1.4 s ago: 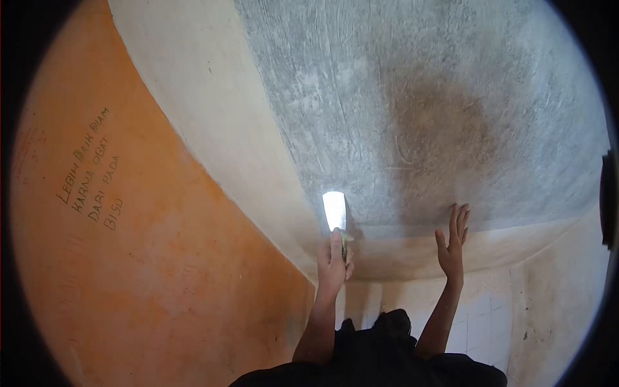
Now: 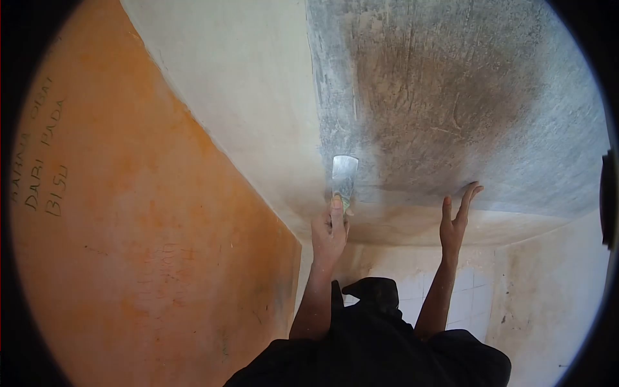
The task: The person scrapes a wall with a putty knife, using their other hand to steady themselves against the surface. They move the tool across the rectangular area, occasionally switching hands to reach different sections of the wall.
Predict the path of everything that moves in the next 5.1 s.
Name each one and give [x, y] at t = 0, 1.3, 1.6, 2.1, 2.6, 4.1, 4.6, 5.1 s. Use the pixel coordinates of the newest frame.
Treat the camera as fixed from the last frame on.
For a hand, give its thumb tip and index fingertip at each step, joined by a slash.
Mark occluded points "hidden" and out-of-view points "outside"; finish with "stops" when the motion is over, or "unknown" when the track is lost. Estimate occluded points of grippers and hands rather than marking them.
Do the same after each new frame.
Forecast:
putty knife with green handle: [342, 189] [348, 191] [349, 193] [350, 187] [341, 196] [343, 183] [366, 199] [370, 199]
left hand: [336, 201]/[350, 218] [346, 203]/[356, 217] [346, 204]/[357, 219] [347, 197]/[359, 213] [345, 212]/[353, 213] [342, 198]/[345, 205] [365, 208]/[378, 224] [361, 207]/[381, 224]

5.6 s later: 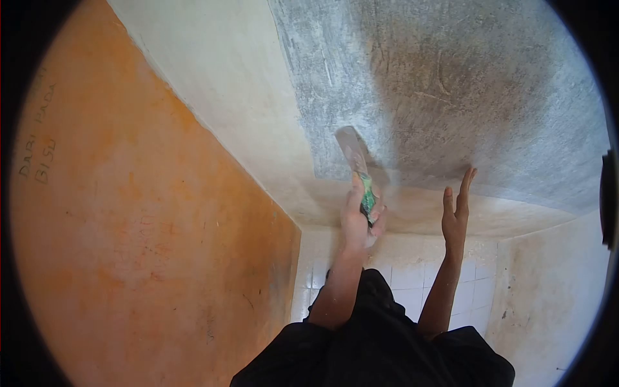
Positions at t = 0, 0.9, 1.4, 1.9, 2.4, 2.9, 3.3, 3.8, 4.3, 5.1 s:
putty knife with green handle: [361, 171] [370, 173] [387, 168] [388, 162] [394, 168] [412, 171] [395, 165] [427, 174] [413, 159] [410, 166]
left hand: [348, 179]/[375, 196] [362, 178]/[378, 204] [379, 177]/[407, 193] [383, 174]/[413, 188] [385, 178]/[414, 190] [405, 180]/[435, 194] [382, 173]/[414, 181] [415, 183]/[444, 198] [402, 169]/[431, 187] [418, 184]/[416, 187]
right hand: [448, 186]/[470, 167] [457, 172]/[486, 157] unknown

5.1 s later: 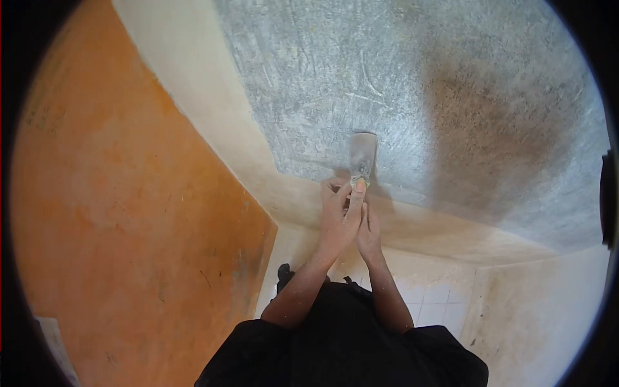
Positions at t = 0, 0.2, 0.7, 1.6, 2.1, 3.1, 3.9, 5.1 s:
putty knife with green handle: [361, 170] [358, 173] [363, 183] [350, 169] [355, 180] [318, 176] [294, 183] [328, 182]
left hand: [357, 185]/[362, 190] [348, 184]/[344, 182] [253, 134]/[222, 113] unknown
right hand: [356, 205]/[351, 195] [346, 200]/[342, 192] [358, 200]/[359, 193] [344, 189]/[343, 186] [349, 200]/[352, 193] [313, 186]/[306, 195] [288, 190]/[283, 203] [323, 192]/[312, 205]

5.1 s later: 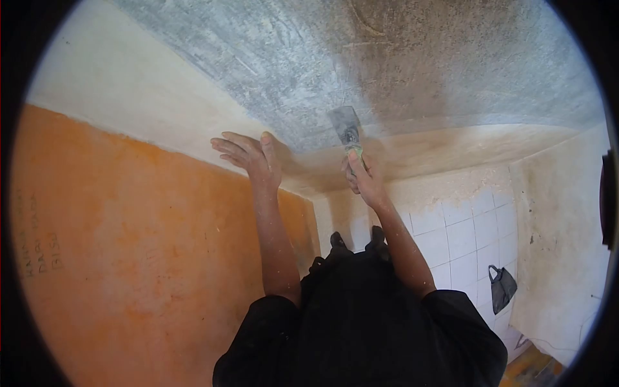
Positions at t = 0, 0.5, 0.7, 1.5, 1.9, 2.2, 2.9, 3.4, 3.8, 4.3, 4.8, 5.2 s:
putty knife with green handle: [352, 142] [334, 154] [324, 153] [312, 146] [313, 146] [320, 148] [315, 143] [314, 141] [291, 105] [271, 110] [277, 103] [342, 54]
right hand: [352, 155]/[347, 172] [336, 162]/[335, 181] [328, 161]/[326, 181] [314, 156]/[312, 179] [315, 157]/[313, 181] [319, 158]/[319, 181] [316, 157]/[320, 179] [313, 151]/[317, 175] [295, 121]/[301, 151] [266, 127]/[271, 159] [273, 115]/[276, 147] [336, 103]/[326, 79]

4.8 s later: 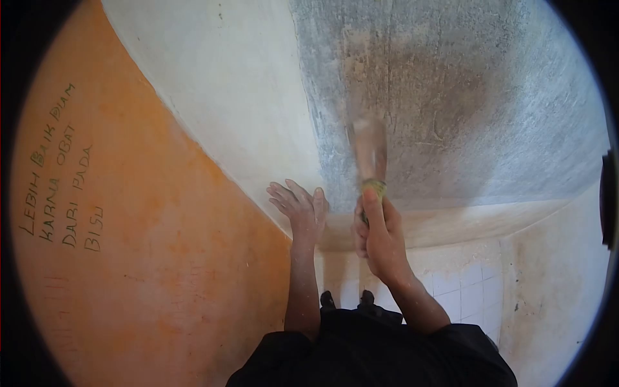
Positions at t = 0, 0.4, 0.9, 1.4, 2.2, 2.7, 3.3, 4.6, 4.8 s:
putty knife with green handle: [371, 176] [425, 156] hidden hidden hidden hidden hidden hidden hidden
left hand: [319, 192]/[283, 180] [321, 194]/[286, 184] [319, 196]/[280, 185] [309, 183]/[266, 166] [295, 41]/outside [291, 49]/outside [284, 48]/outside [287, 54]/outside [288, 54]/outside
right hand: [370, 185]/[358, 208] [418, 189]/[408, 168] unknown

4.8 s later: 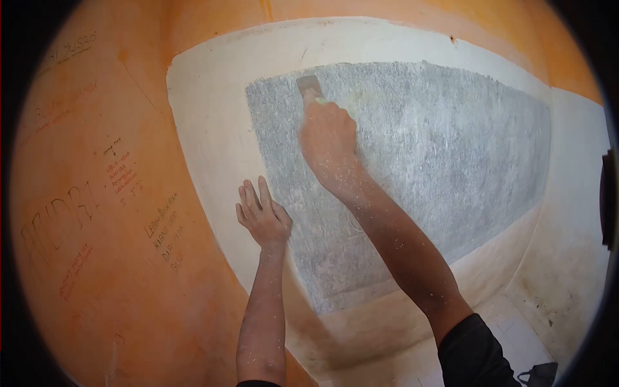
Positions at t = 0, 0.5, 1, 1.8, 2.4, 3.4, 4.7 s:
putty knife with green handle: [313, 98] [305, 96] [302, 97] [316, 99] [300, 85] [333, 83] [290, 94]
right hand: [318, 115]/[315, 106] [309, 113]/[308, 103] [307, 113]/[305, 108] [321, 119]/[321, 116] [295, 105]/[295, 102] [333, 94]/[332, 88] [294, 113]/[292, 108]

